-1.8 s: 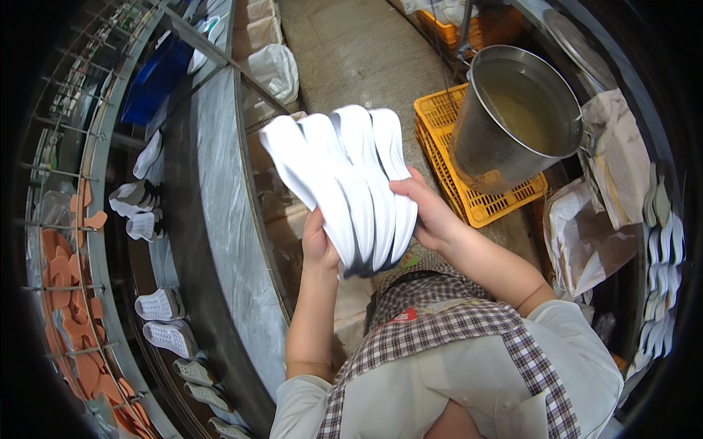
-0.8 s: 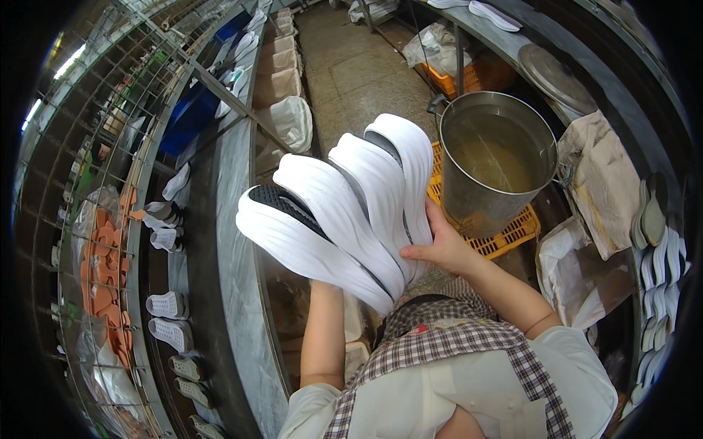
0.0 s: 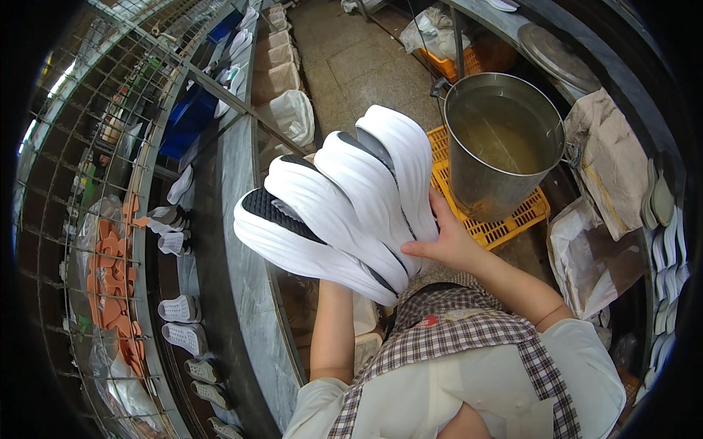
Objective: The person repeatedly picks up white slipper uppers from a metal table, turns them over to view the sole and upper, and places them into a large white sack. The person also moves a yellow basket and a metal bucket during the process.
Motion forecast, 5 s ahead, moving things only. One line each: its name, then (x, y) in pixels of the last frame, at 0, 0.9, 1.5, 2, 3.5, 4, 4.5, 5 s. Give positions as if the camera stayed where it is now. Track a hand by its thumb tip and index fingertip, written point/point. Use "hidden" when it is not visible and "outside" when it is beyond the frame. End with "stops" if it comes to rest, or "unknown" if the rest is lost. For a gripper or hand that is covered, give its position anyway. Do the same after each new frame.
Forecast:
stack of white soles with black tread: (346, 209) (388, 251) (368, 252) (386, 259) (446, 292) (518, 315) (606, 275) (572, 268)
left hand: (324, 208)/(339, 193) (341, 246)/(353, 230) (355, 246)/(362, 230) (333, 262)/(368, 226) (425, 277)/(431, 266) (518, 333)/(507, 299) (496, 355)/(492, 347) (507, 369)/(505, 366)

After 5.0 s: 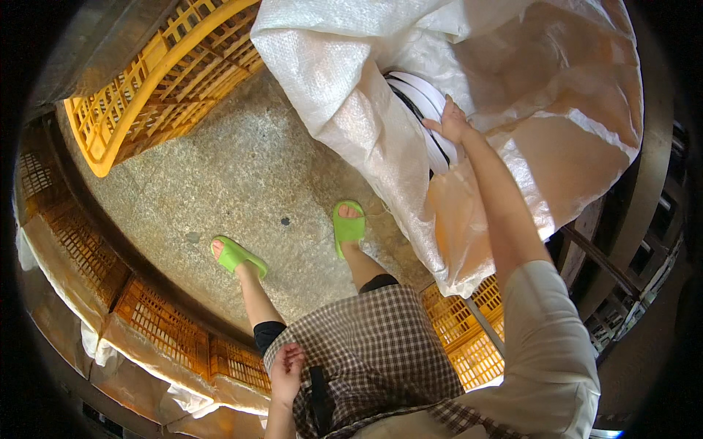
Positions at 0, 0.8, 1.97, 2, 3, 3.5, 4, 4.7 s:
left hand: (299, 356)/(295, 346) (279, 374)/(274, 363) unknown
right hand: (418, 125)/(446, 95) (455, 145)/(465, 120) unknown

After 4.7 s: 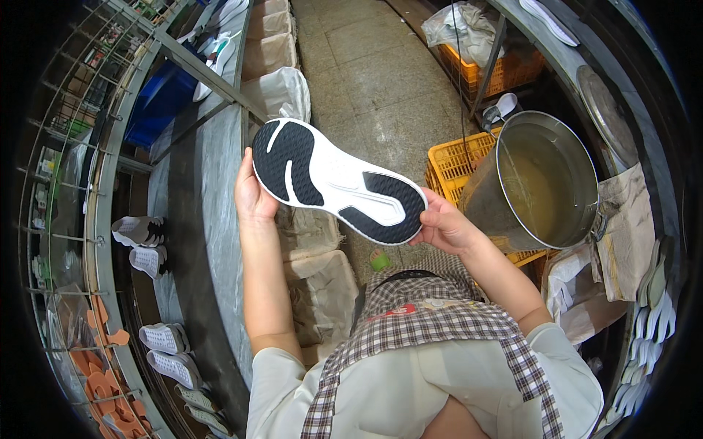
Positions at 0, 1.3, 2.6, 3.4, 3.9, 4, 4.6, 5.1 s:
single white sole with black tread: (338, 182) (308, 167) (292, 159) (307, 180) (350, 212) (369, 228) (486, 315) (580, 321)
stack of white soles with black tread: (137, 230) (137, 230) (143, 230) (137, 236) (185, 257) (187, 256) (259, 315) (412, 361)
left hand: (246, 149)/(267, 137) (281, 196)/(304, 178) (143, 239)/(160, 240) (158, 235)/(157, 235) (199, 288)/(208, 281) (204, 286)/(213, 279) (274, 372)/(271, 348) (403, 394)/(400, 384)
right hand: (424, 211)/(404, 195) (383, 206)/(372, 187) (350, 193)/(332, 202) (356, 210)/(351, 203) (410, 247)/(396, 231) (424, 263)/(409, 246) (486, 339)/(477, 322) (583, 344)/(591, 337)

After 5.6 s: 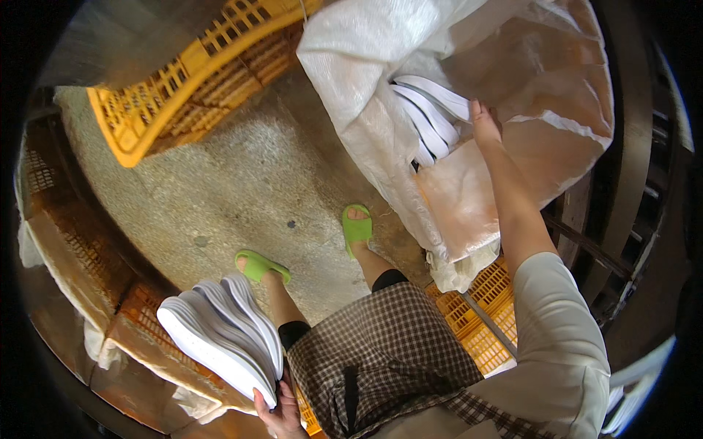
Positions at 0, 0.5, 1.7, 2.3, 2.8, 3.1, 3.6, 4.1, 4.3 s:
stack of white soles with black tread: (223, 335) (257, 323) hidden hidden hidden hidden hidden hidden hidden
left hand: (253, 390)/(258, 374) (283, 374)/(289, 359) unknown
right hand: (473, 115)/(475, 103) (454, 124)/(451, 104) unknown

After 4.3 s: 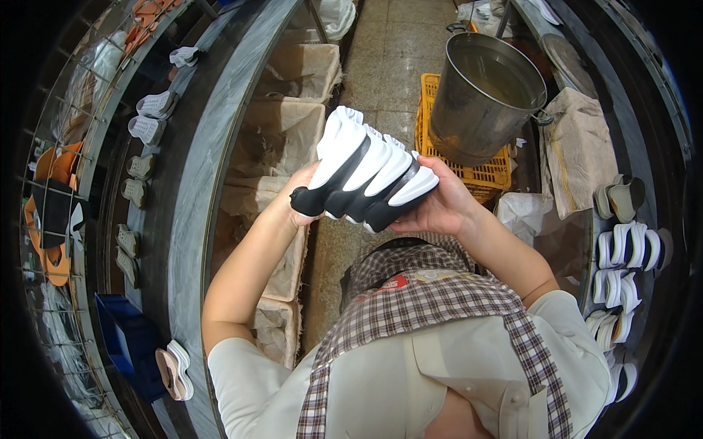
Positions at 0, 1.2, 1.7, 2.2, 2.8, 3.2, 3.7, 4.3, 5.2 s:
stack of white soles with black tread: (361, 172) (362, 165) (358, 186) (364, 188) (374, 187) (389, 186) (378, 199) (401, 228) (362, 208)
left hand: (337, 155)/(359, 158) (322, 167)/(343, 155) (323, 172)/(349, 160) (314, 180)/(354, 160) (298, 179)/(343, 160) (314, 185)/(348, 161) (349, 201)/(351, 183) (372, 262)/(378, 194) (357, 195)/(358, 181)
right hand: (418, 158)/(385, 170) (411, 147)/(416, 100) (407, 180)/(399, 145) (431, 188)/(394, 159) (446, 187)/(411, 161) (448, 192)/(420, 184) (432, 215)/(420, 162) (422, 246)/(426, 170) (414, 189)/(417, 165)

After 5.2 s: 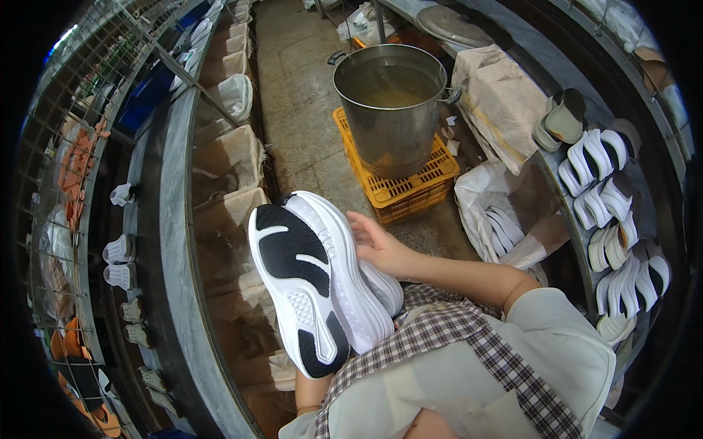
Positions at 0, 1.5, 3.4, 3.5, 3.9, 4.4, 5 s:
stack of white soles with black tread: (321, 280) (342, 249) (345, 263) (339, 258) (334, 265) (322, 279) (319, 269)
left hand: (310, 273)/(310, 255) (298, 262)/(304, 248) (283, 265)/(287, 254) (286, 268)/(286, 255) (310, 288)/(278, 259) (301, 311)/(270, 263) (281, 289)/(275, 245)
right hand: (353, 245)/(349, 217) (349, 234)/(338, 221) (366, 235)/(345, 231) (365, 239)/(344, 225) (369, 269)/(353, 219) (359, 301)/(354, 248) (339, 290)/(337, 230)

